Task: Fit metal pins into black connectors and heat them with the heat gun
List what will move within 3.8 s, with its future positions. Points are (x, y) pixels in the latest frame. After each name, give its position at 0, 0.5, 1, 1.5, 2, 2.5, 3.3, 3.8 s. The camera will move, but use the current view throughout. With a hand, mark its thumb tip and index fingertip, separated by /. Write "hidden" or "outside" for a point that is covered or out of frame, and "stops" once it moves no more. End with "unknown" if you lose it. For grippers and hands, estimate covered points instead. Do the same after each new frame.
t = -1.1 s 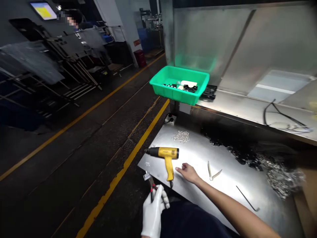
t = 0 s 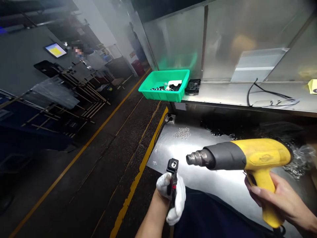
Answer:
red and black pliers: (174, 186) (174, 198) (174, 198) (176, 193) (179, 191) stops
black square connector: (173, 165) (174, 175) (176, 176) (179, 172) (181, 170) stops
left hand: (165, 175)/(178, 209) (166, 186)/(173, 226) (171, 187)/(175, 218) (176, 183)/(178, 226) (177, 182)/(181, 222) (177, 183)/(179, 223) (179, 180)/(181, 218) (178, 182)/(181, 219)
right hand: (249, 187)/(250, 186) (252, 190)/(254, 185) (251, 189)/(252, 186) (253, 184)/(252, 179) (254, 181)/(256, 177) (257, 181)/(258, 177) stops

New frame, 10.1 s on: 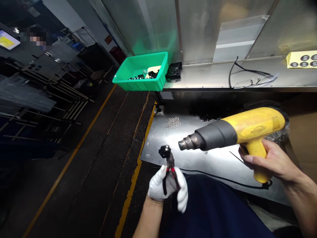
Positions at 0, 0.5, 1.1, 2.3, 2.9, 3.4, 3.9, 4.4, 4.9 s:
yellow heat gun: (239, 129) (241, 135) (237, 133) (240, 132) (241, 132) (244, 131) stops
red and black pliers: (165, 171) (161, 157) (158, 155) (159, 155) stops
black square connector: (170, 159) (169, 153) (167, 152) (167, 151) (167, 151) (168, 152) (171, 152) stops
right hand: (243, 157)/(244, 153) (239, 166)/(242, 163) (236, 161)/(240, 161) (242, 162)/(244, 156) (242, 161)/(246, 158) (243, 161)/(246, 155) stops

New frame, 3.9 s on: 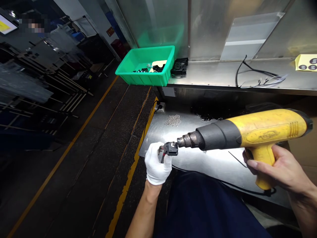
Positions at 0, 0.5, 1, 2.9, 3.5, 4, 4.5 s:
yellow heat gun: (247, 130) (247, 130) (247, 130) (157, 133) stops
red and black pliers: (162, 151) (163, 152) (163, 152) (163, 154) (173, 161) (184, 169) (183, 163)
black square connector: (172, 148) (173, 148) (173, 149) (158, 148) (171, 152) (186, 157) (196, 165)
thin L-shaped metal rod: (236, 158) (236, 158) (236, 158) hidden hidden (227, 148) (219, 159)
left hand: (169, 151)/(165, 148) (169, 152)/(165, 148) (168, 151)/(165, 148) (163, 154)/(167, 155) unknown
right hand: (247, 161)/(249, 156) (247, 161)/(248, 155) (247, 161)/(249, 156) (222, 149)/(226, 147) unknown

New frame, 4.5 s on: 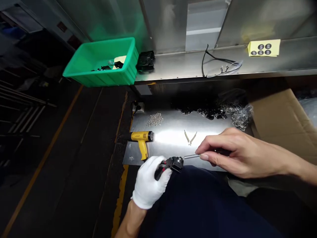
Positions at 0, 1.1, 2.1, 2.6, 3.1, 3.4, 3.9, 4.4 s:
red and black pliers: (163, 166) (170, 165) (171, 162) (169, 155) (168, 160) (169, 169) stops
black square connector: (177, 164) (184, 164) (180, 155) (175, 145) (177, 151) (182, 169) (185, 169) (180, 165)
thin L-shaped metal rod: (192, 156) (194, 159) (189, 151) (182, 142) (186, 147) (191, 164) (194, 166) (190, 160)
left hand: (168, 168)/(167, 162) (173, 167)/(167, 164) (175, 162)/(172, 166) (173, 156)/(173, 161) (171, 160)/(170, 160) (173, 171)/(168, 171) (175, 170)/(171, 171) (177, 167)/(176, 174)
right hand: (207, 159)/(201, 161) (205, 157)/(205, 161) (197, 151)/(201, 156) (192, 146)/(193, 151) (195, 151)/(193, 152) (201, 163)/(202, 167) (204, 163)/(202, 167) (196, 159)/(198, 161)

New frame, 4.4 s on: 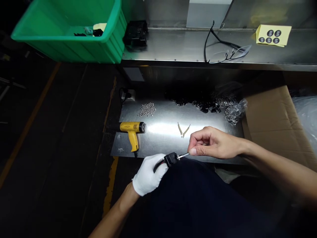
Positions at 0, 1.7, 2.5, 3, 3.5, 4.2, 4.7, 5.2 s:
red and black pliers: (160, 163) (121, 174) (210, 156) (247, 181) (243, 178) (157, 177) (152, 169) (147, 162)
black square connector: (171, 159) (124, 165) (223, 153) hidden hidden hidden hidden hidden
thin L-shaped metal rod: (184, 155) hidden (208, 157) hidden hidden hidden hidden hidden
left hand: (169, 162)/(167, 169) (121, 172)/(134, 175) (222, 162)/(210, 166) (253, 185)/(248, 185) (241, 178)/(245, 181) (161, 175)/(162, 170) unknown

